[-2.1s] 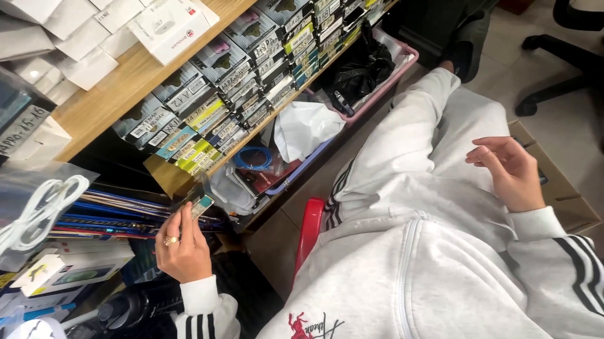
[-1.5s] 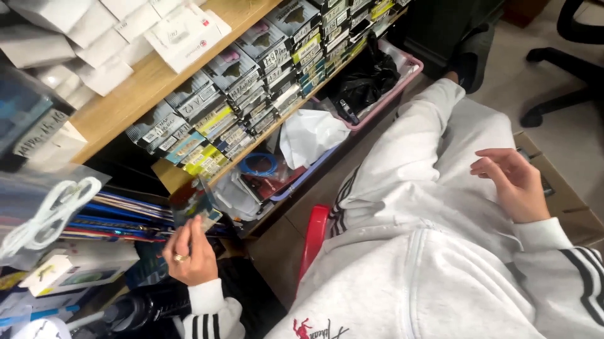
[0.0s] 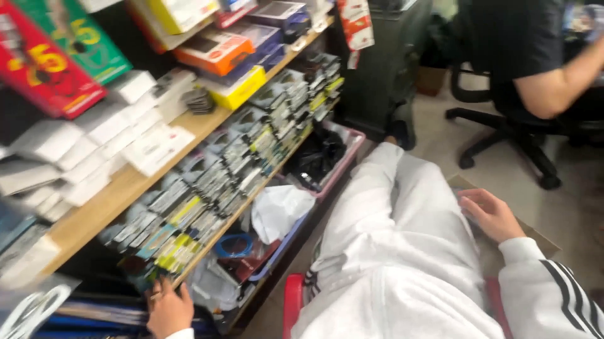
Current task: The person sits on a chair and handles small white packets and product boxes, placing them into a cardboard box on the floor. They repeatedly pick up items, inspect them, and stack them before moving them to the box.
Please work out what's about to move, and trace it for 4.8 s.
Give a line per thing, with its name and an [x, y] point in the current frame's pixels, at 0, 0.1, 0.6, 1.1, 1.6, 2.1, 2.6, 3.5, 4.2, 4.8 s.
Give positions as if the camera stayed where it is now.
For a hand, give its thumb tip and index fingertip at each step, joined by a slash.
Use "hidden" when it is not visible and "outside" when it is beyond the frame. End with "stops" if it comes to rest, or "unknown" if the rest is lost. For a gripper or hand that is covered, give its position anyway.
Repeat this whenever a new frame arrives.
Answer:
dark flat glossy packet: [143, 275] [144, 271] hidden hidden hidden hidden hidden [160, 275] stops
open cardboard box: [491, 231] [491, 231] [505, 242] [552, 271] [557, 276] [539, 270] stops
printed screen protector box: hidden [471, 209] [471, 209] [471, 209] [471, 209] [512, 267] [520, 246] [407, 218] [421, 210] [416, 200]
left hand: [184, 285]/[164, 276] [192, 283]/[165, 276] [278, 239]/[266, 217] [360, 241]/[353, 211] [378, 219]/[377, 200] [361, 229]/[353, 209] [363, 228]/[354, 210] [418, 214]/[411, 196] [412, 223]/[405, 196] [427, 233]/[397, 163]
right hand: [464, 203]/[460, 201] [481, 217]/[480, 217] [492, 310]/[493, 302] [503, 331]/[496, 320] [506, 322]/[498, 317] [508, 284]/[543, 294] [528, 252]/[541, 260] [441, 198]/[436, 192] [453, 195]/[457, 188] [448, 198]/[443, 194]

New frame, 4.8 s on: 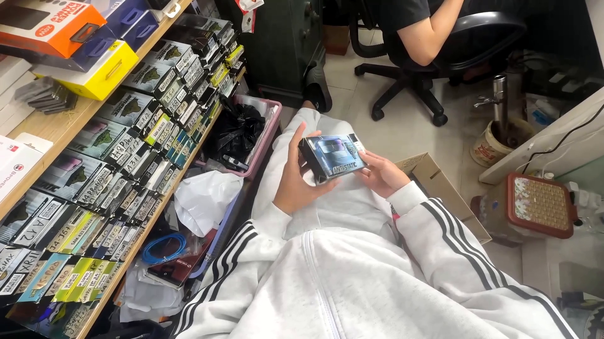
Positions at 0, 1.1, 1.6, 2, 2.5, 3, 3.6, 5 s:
printed screen protector box: [334, 156] [312, 195] [317, 201] [328, 176] [413, 211] hidden hidden hidden
stack of white packets: hidden [357, 148] [326, 155] [292, 138] [296, 145] [295, 148] [311, 152] [307, 195]
left hand: [341, 187]/[302, 125] [315, 162]/[333, 161] [324, 160]/[305, 160] [288, 147]/[295, 149] [294, 147]/[289, 154] [293, 147]/[286, 156] [308, 154]/[302, 158] [308, 162]/[314, 158]
right hand: [358, 149]/[355, 146] [382, 139]/[378, 130] [354, 150]/[354, 128] [353, 170]/[350, 150] [430, 206]/[435, 214] [408, 211]/[414, 211] [324, 142]/[327, 136] [349, 142]/[349, 130]

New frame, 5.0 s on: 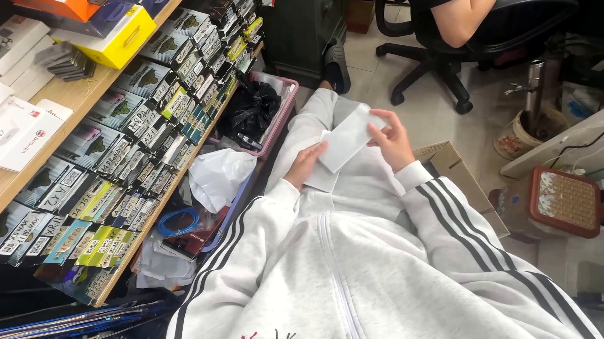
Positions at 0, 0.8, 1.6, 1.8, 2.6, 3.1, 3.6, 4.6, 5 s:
white paper sleeve: [347, 138] [343, 151] [345, 150] [344, 151] [344, 148] [337, 144] [328, 147] [323, 153] [323, 155]
black screen protector with gold logo: hidden hidden hidden hidden [381, 122] [389, 116] [373, 126] [353, 129] [353, 134]
left hand: [327, 143]/[332, 139] [336, 152]/[339, 151] [335, 153]/[338, 153] [335, 152]/[337, 154] [334, 150]/[337, 150] [327, 144]/[327, 142] [328, 142]/[324, 143] [329, 146]/[330, 147] [331, 147]/[331, 149]
right hand: [370, 124]/[371, 111] [367, 127]/[367, 119] [371, 123]/[365, 121] [374, 121]/[366, 123] [387, 114]/[380, 116] [405, 105]/[399, 109] [390, 110]/[387, 122] [343, 146]/[329, 132] [367, 121]/[372, 100]

